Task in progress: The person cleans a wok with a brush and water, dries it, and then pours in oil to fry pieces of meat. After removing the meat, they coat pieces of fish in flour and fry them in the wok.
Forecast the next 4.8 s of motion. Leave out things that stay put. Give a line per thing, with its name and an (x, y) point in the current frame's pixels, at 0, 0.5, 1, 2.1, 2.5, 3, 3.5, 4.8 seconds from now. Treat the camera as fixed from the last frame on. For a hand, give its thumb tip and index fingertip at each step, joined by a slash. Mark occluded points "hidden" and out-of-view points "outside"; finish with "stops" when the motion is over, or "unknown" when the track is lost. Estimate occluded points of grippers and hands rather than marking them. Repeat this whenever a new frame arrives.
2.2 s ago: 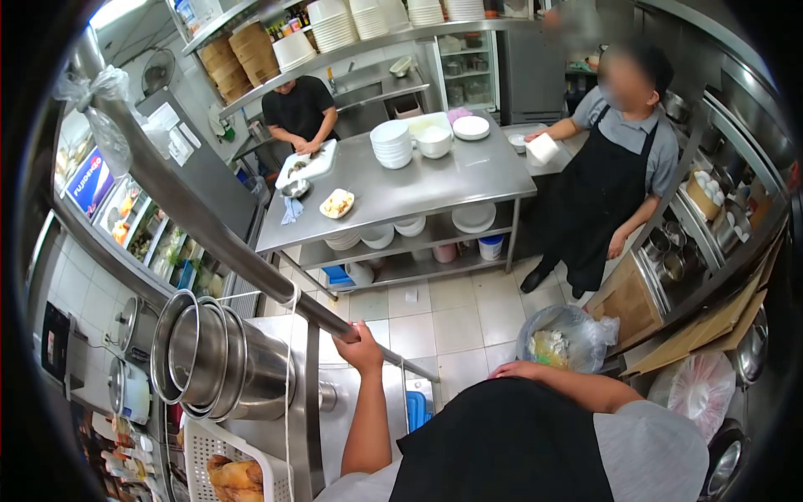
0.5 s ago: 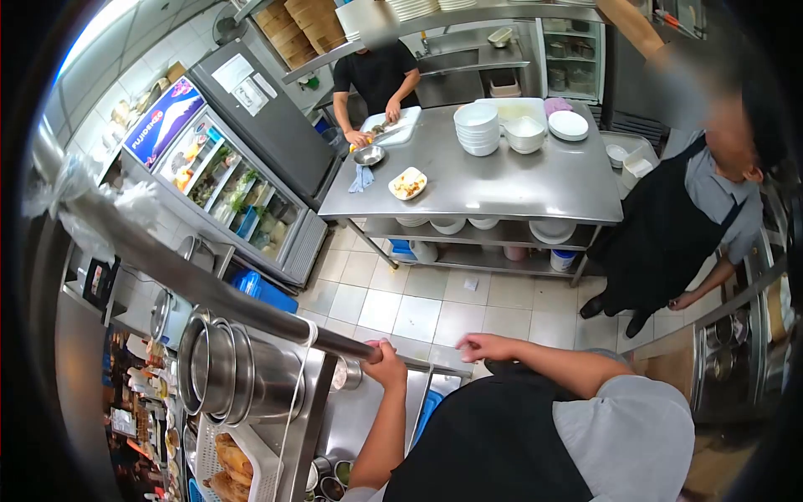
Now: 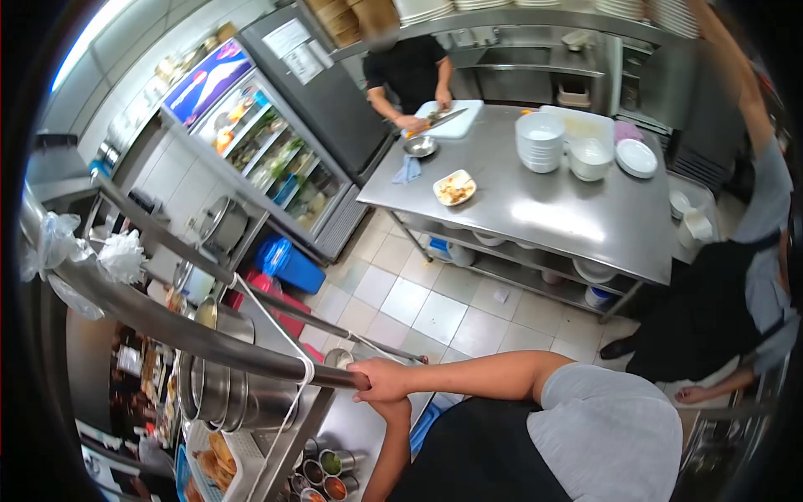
left hand: (381, 376)/(375, 371) (444, 486)/(434, 486) outside outside outside outside outside unknown
right hand: (358, 397)/(359, 379) (354, 399)/(353, 383) (355, 379)/(359, 374) (405, 433)/(400, 420) outside outside outside outside

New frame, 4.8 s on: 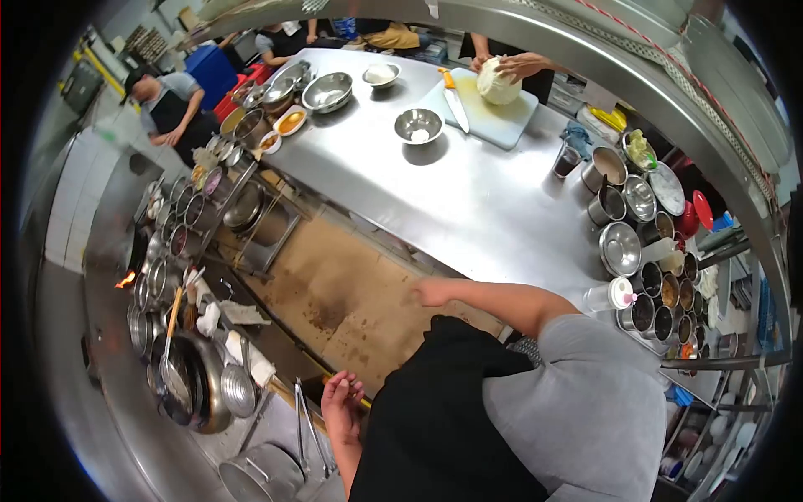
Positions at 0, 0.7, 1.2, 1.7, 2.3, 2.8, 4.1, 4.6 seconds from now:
left hand: (346, 382)/(347, 374) (368, 224)/(372, 210) (409, 165)/(413, 144) (430, 209)/(421, 190) (492, 276)/(464, 262) (482, 282)/(467, 256) stops
right hand: (416, 305)/(412, 294) (503, 340)/(508, 341) (421, 437)/(424, 439) (549, 383)/(546, 382) (610, 338)/(595, 353) (609, 332)/(595, 354) unknown

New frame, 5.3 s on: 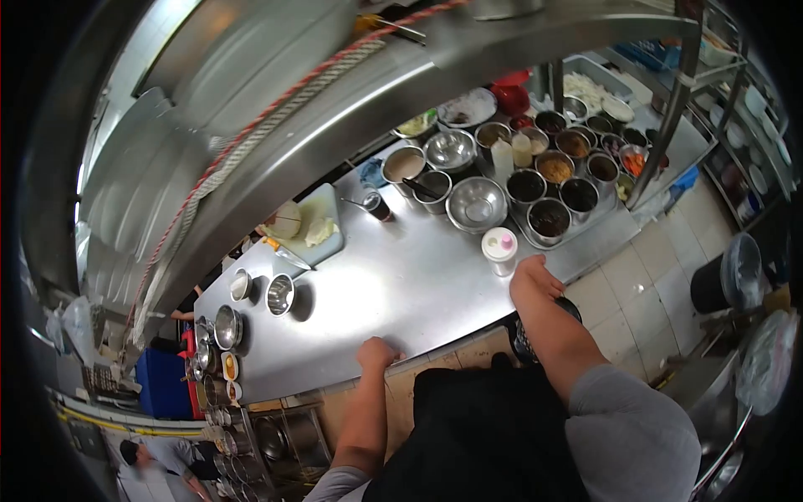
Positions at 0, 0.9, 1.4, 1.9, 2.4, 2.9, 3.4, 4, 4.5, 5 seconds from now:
left hand: (403, 357)/(382, 354) (401, 359)/(383, 353) (398, 360)/(382, 356) (393, 364)/(367, 354) (375, 383)/(363, 368) (350, 388)/(337, 371) (343, 381)/(336, 366) (347, 381)/(343, 366) (350, 381)/(345, 368) (360, 379)/(353, 375)
right hand: (539, 264)/(564, 293) (520, 295)/(553, 293) (437, 367)/(441, 348) (422, 364)/(405, 330) (426, 368)/(409, 337) (422, 366)/(413, 330) (420, 348)/(417, 317) (421, 343)/(420, 318) (431, 363)/(427, 333) (481, 274)/(521, 239)

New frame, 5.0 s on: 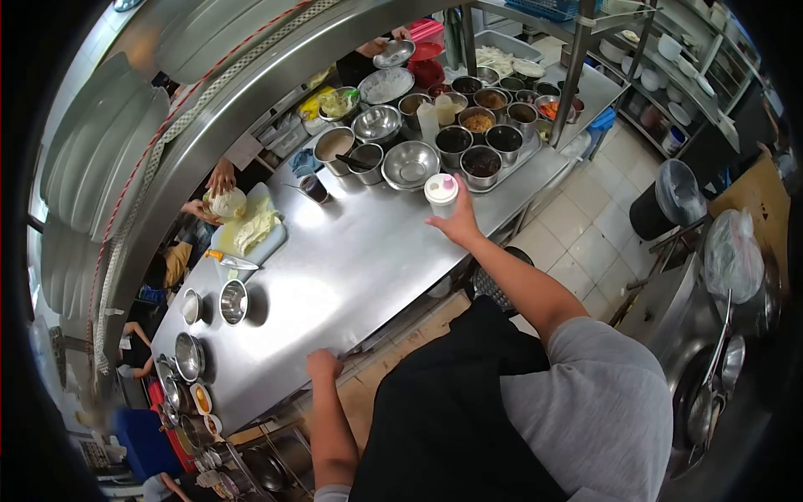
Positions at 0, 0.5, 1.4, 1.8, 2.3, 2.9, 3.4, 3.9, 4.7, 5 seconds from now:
clear plastic bottle with white and pink lid: (442, 196) (423, 203) (421, 207) (421, 207) (454, 188) (452, 196) (452, 196) (452, 196) (452, 196) hidden
shallow steel bowl of floured fish: (394, 54) (394, 54) (394, 54) (394, 54) (394, 54) (394, 54) (394, 54) (394, 54) (273, 307) (265, 331)
left hand: (336, 364)/(328, 363) (340, 369)/(326, 363) (347, 369)/(312, 356) (347, 369)/(315, 357) (345, 369)/(321, 358) (351, 373)/(325, 363) (410, 432)/(403, 436) (315, 479)/(323, 482) (268, 460)/(268, 460) (263, 453)/(264, 452)
right hand: (431, 217)/(461, 177) (433, 229)/(451, 187) (420, 229)/(431, 198) (420, 229)/(431, 198) (449, 212)/(463, 185) (451, 238)/(465, 210) (416, 332)/(394, 309) (319, 418)/(299, 407) (284, 300)/(289, 301) (277, 328)/(275, 324)

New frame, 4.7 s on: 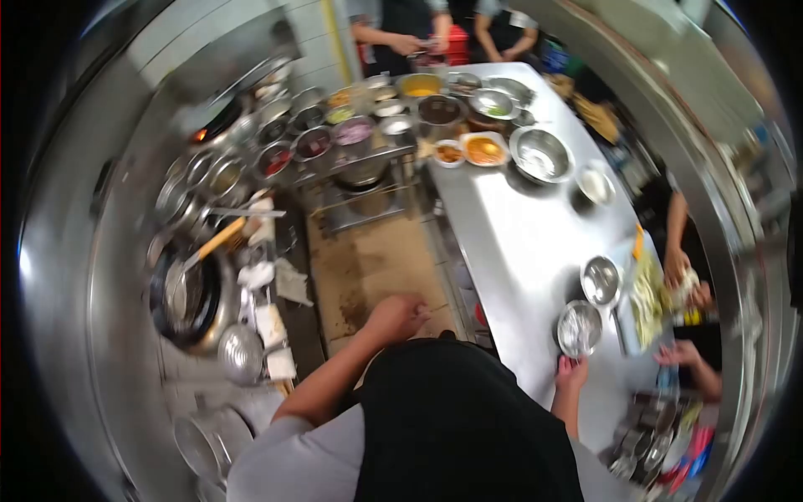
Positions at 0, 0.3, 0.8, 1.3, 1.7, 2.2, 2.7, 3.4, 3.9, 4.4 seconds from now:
shallow steel bowl of floured fish: (578, 329) (562, 317) (376, 219) (254, 234) (224, 270) (235, 272) (251, 265) (278, 295) (261, 283) (242, 264)
wire skimmer with wooden handle: (194, 259) (194, 259) (194, 259) (194, 259) (190, 262) (177, 250) (189, 278) (178, 270) (209, 248) (207, 248)
left hand: (424, 316)/(421, 307) (434, 307)/(432, 301) (348, 250)/(350, 250) (252, 261)/(254, 264) (239, 284)/(237, 286) (256, 273)/(253, 275) (279, 273)/(279, 275) (310, 297)/(313, 299) (287, 284)/(287, 287) (260, 266)/(259, 268)
right hand: (582, 353)/(577, 351) (562, 340)/(565, 335) (402, 229)/(401, 222) (276, 222)/(273, 219) (228, 229)/(218, 227) (206, 228)/(190, 228) (193, 251)/(196, 262) (212, 242)/(195, 246) (252, 212)/(229, 220) (259, 213)/(242, 220)

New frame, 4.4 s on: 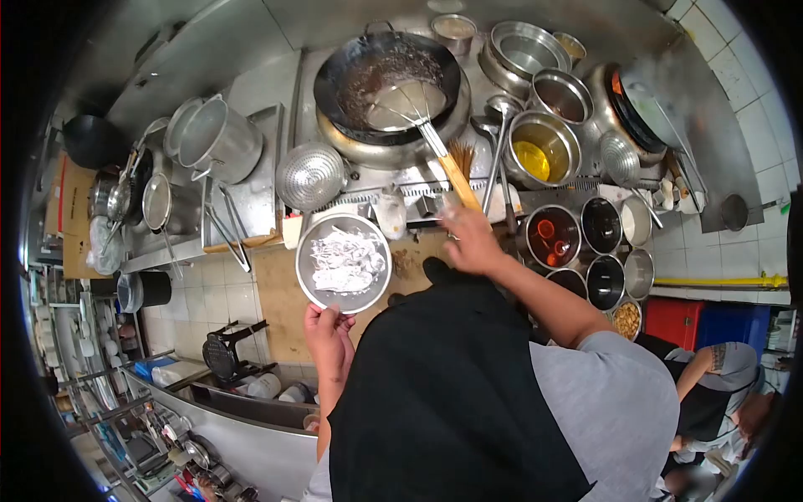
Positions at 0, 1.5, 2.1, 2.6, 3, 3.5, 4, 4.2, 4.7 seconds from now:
shallow steel bowl of floured fish: (344, 264) (332, 282) (271, 346) (241, 392) (226, 384) (219, 373) (232, 386) (240, 387) (265, 388)
long metal tongs: (231, 231) (231, 231) (231, 231) (227, 237) (211, 227) (235, 241) (236, 228) (233, 221) (258, 246)
left hand: (332, 303)/(329, 302) (332, 324)/(329, 326) (286, 376)/(286, 377) (258, 417)/(258, 419) (242, 408)/(241, 408) (234, 398)/(234, 399) (251, 410)/(250, 411) (260, 411)/(259, 413) (288, 411)/(285, 408)
right hand: (455, 245)/(445, 220) (458, 263)/(462, 256) (370, 293)/(371, 286) (227, 251)/(238, 253) (229, 260)/(241, 260) (253, 277)/(263, 280) (254, 274)/(263, 279) (252, 278)/(261, 281) (274, 273)/(284, 277)

